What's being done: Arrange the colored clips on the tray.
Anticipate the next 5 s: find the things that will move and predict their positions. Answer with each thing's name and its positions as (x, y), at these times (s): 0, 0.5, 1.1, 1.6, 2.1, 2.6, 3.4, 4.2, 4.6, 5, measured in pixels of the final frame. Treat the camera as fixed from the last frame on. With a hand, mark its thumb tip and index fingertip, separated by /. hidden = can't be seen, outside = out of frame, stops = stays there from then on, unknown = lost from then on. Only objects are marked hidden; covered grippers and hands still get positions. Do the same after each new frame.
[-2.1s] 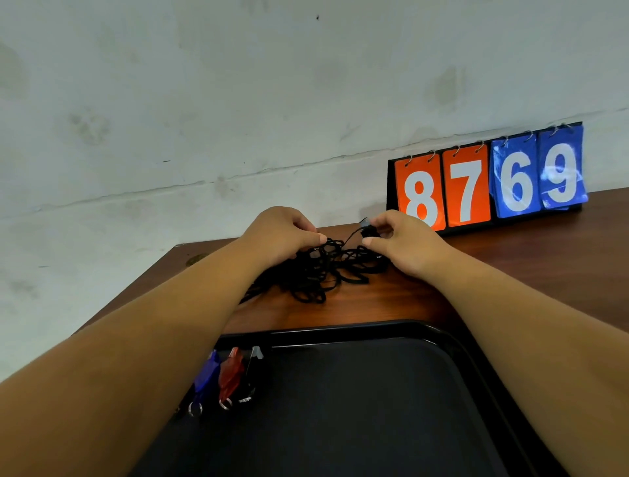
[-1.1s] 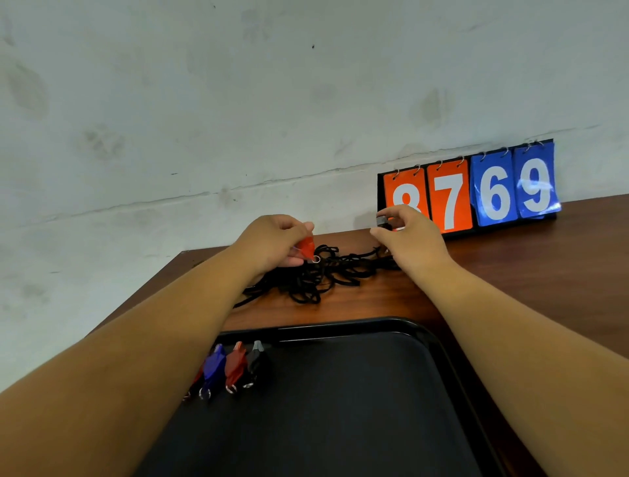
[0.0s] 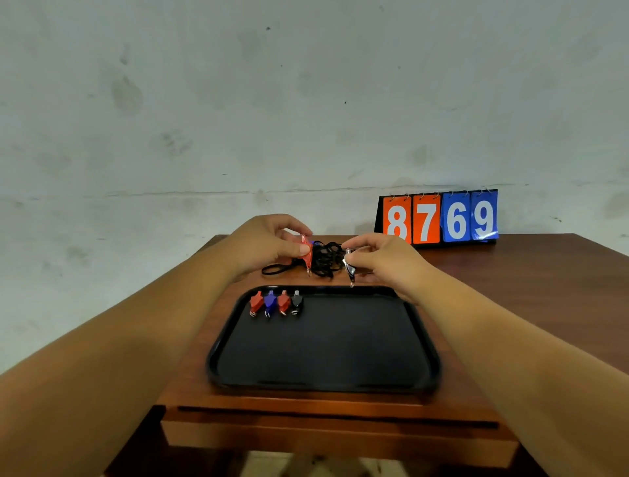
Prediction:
red whistle-shaped clip: (307, 253) (308, 290) (308, 300) stops
black clip with gray tip: (350, 266) (327, 297) (323, 302) stops
left hand: (307, 251)/(312, 235) (310, 282)/(314, 271) (310, 288)/(316, 284) (311, 289)/(317, 288) (305, 282)/(314, 286) (289, 265)/(301, 268) (251, 298)/(265, 288) (277, 262)/(286, 260) (298, 245)/(306, 246) (303, 244)/(311, 245)
right hand: (347, 259)/(342, 247) (323, 286)/(322, 279) (323, 292)/(322, 289) (328, 290)/(321, 287) (327, 290)/(321, 286) (332, 282)/(323, 287) (341, 284)/(326, 289) (348, 287)/(329, 286) (371, 256)/(353, 254) (365, 245)/(350, 242)

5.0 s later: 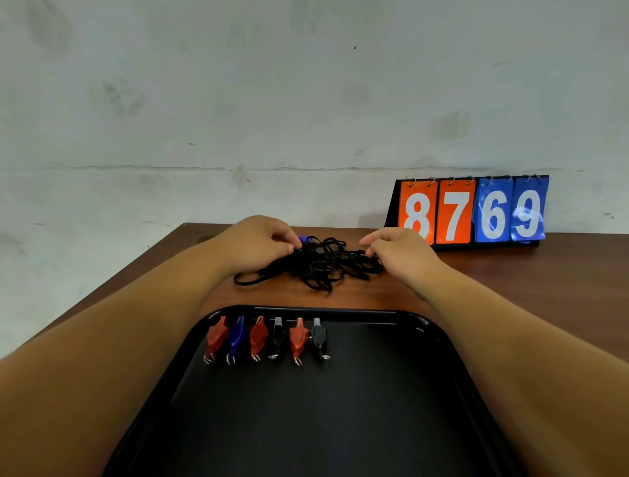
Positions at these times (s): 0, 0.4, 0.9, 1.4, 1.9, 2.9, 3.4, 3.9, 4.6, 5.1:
black whistle-shaped clip: hidden hidden hidden hidden hidden (261, 236) (259, 231) (266, 229) (302, 238) (347, 306)
blue whistle-shaped clip: hidden hidden (302, 239) (302, 239) (302, 239) (304, 238) (326, 233) (325, 226) (357, 226) (378, 301)
left hand: (291, 244)/(302, 246) (300, 255)/(316, 252) (280, 248)/(287, 235) (276, 259)/(283, 243) (269, 248)/(279, 244) (256, 232)/(266, 237) (251, 226)/(259, 231) (260, 220)/(268, 232) (301, 234)/(311, 216) (348, 302)/(348, 280)
right hand: (378, 247)/(358, 243) (344, 265)/(337, 250) (350, 258)/(341, 253) (320, 239)/(306, 238) (305, 246)/(294, 250) (298, 247)/(304, 235) (321, 243)/(314, 227) (322, 226)/(314, 226) (361, 209)/(353, 197) (381, 292)/(379, 280)

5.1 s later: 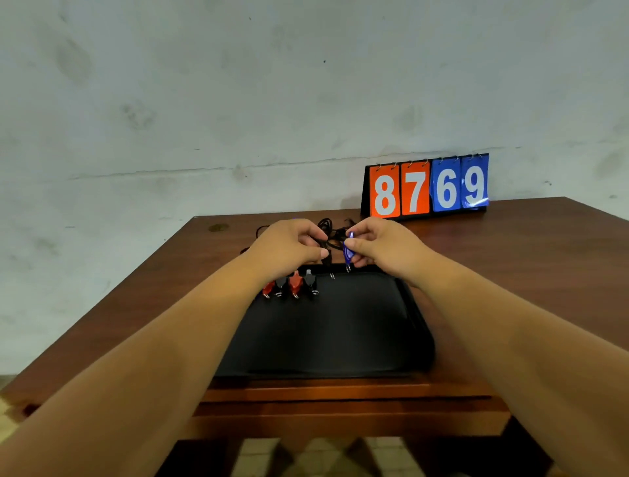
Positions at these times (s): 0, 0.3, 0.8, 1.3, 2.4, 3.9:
black whistle-shaped clip: (326, 256) (331, 273) (327, 282) stops
blue whistle-shaped clip: (349, 252) (346, 277) (342, 284) stops
left hand: (326, 251)/(326, 237) (332, 265)/(328, 253) (329, 271)/(329, 264) (330, 272)/(331, 262) (328, 272)/(333, 266) (291, 232)/(293, 237)
right hand: (348, 243)/(348, 237) (345, 268)/(344, 257) (343, 269)/(341, 266) (345, 269)/(340, 264) (344, 268)/(339, 263) (339, 224)/(329, 230)

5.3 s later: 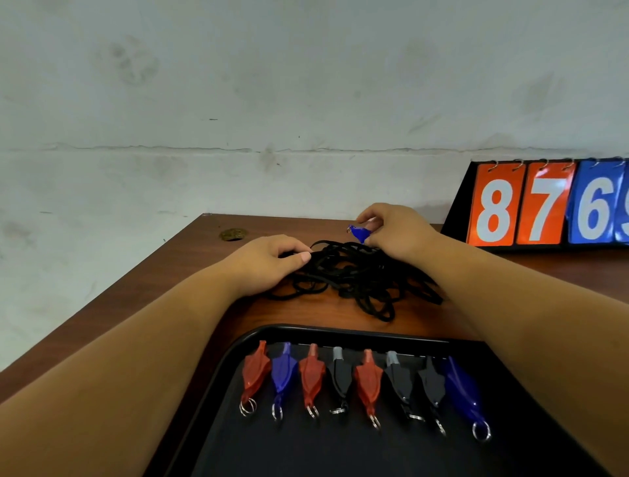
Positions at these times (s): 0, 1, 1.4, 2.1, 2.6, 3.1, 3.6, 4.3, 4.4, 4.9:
blue whistle-shaped clip: (361, 234) (410, 192) (496, 180) (558, 390) (517, 398) (491, 386) (491, 384) (487, 384) (488, 388) (483, 389)
left hand: (307, 252)/(313, 251) (398, 202)/(405, 166) (475, 212)/(465, 152) (590, 434)/(571, 378) (336, 359)/(360, 349) (238, 337)/(271, 329) (216, 358)/(266, 346) (221, 351)/(264, 344) (225, 345)/(264, 340) (224, 340)/(262, 335)
right hand: (370, 243)/(359, 224) (431, 181)/(424, 185) (554, 160)/(513, 155) (594, 388)/(566, 357) (526, 387)/(511, 366) (504, 373)/(486, 357) (516, 361)/(503, 368) (513, 386)/(498, 373) (513, 380)/(502, 381) (499, 387)/(484, 365)

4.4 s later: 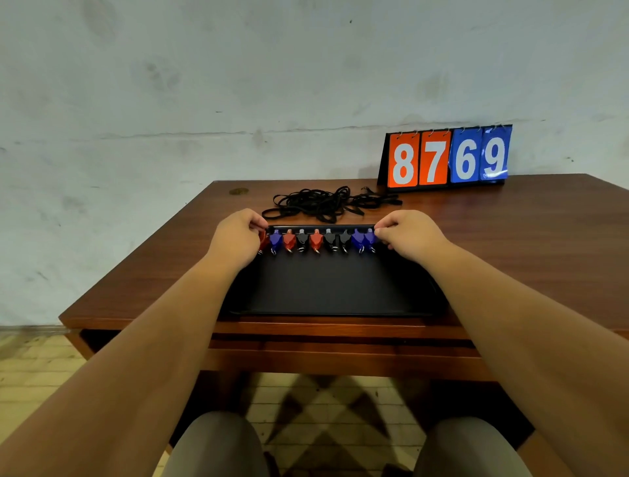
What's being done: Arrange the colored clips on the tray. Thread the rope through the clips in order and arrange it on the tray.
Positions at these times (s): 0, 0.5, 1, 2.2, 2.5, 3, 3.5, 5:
black rope loop: hidden hidden hidden hidden hidden (385, 192) (406, 169) (395, 172)
left hand: (246, 226)/(264, 225) (245, 225)/(263, 223) (246, 225)/(264, 222) (278, 203)/(286, 203) (328, 197)/(337, 197) (373, 193)/(374, 194) (388, 156)/(392, 157) (337, 136)/(341, 136)
right hand: (377, 230)/(372, 231) (369, 231)/(368, 228) (374, 232)/(356, 229) (394, 200)/(378, 199) (406, 192)/(391, 190) (406, 196)/(398, 188) (429, 185)/(423, 189) (470, 186)/(462, 181)

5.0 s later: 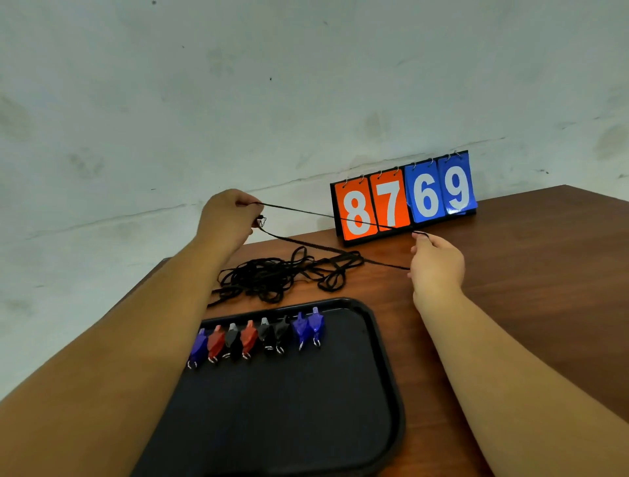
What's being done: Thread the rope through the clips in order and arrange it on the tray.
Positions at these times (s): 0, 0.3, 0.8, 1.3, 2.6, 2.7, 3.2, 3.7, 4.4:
black rope loop: (334, 234) (324, 243) (297, 264) (258, 315) (257, 386) (258, 386) (254, 388) stops
left hand: (257, 207)/(261, 206) (245, 211)/(252, 213) (181, 275)/(192, 266) (105, 323)/(121, 317) (110, 392)/(124, 396) (113, 393)/(124, 397) (119, 401)/(123, 404) (122, 398)/(129, 404) (123, 395)/(131, 399)
right hand: (426, 236)/(417, 230) (414, 240)/(408, 233) (396, 254)/(392, 244) (384, 308)/(378, 303) (387, 339)/(381, 353) (377, 341)/(375, 352) (367, 361)/(362, 369) (360, 372)/(361, 378) (360, 375)/(358, 385)

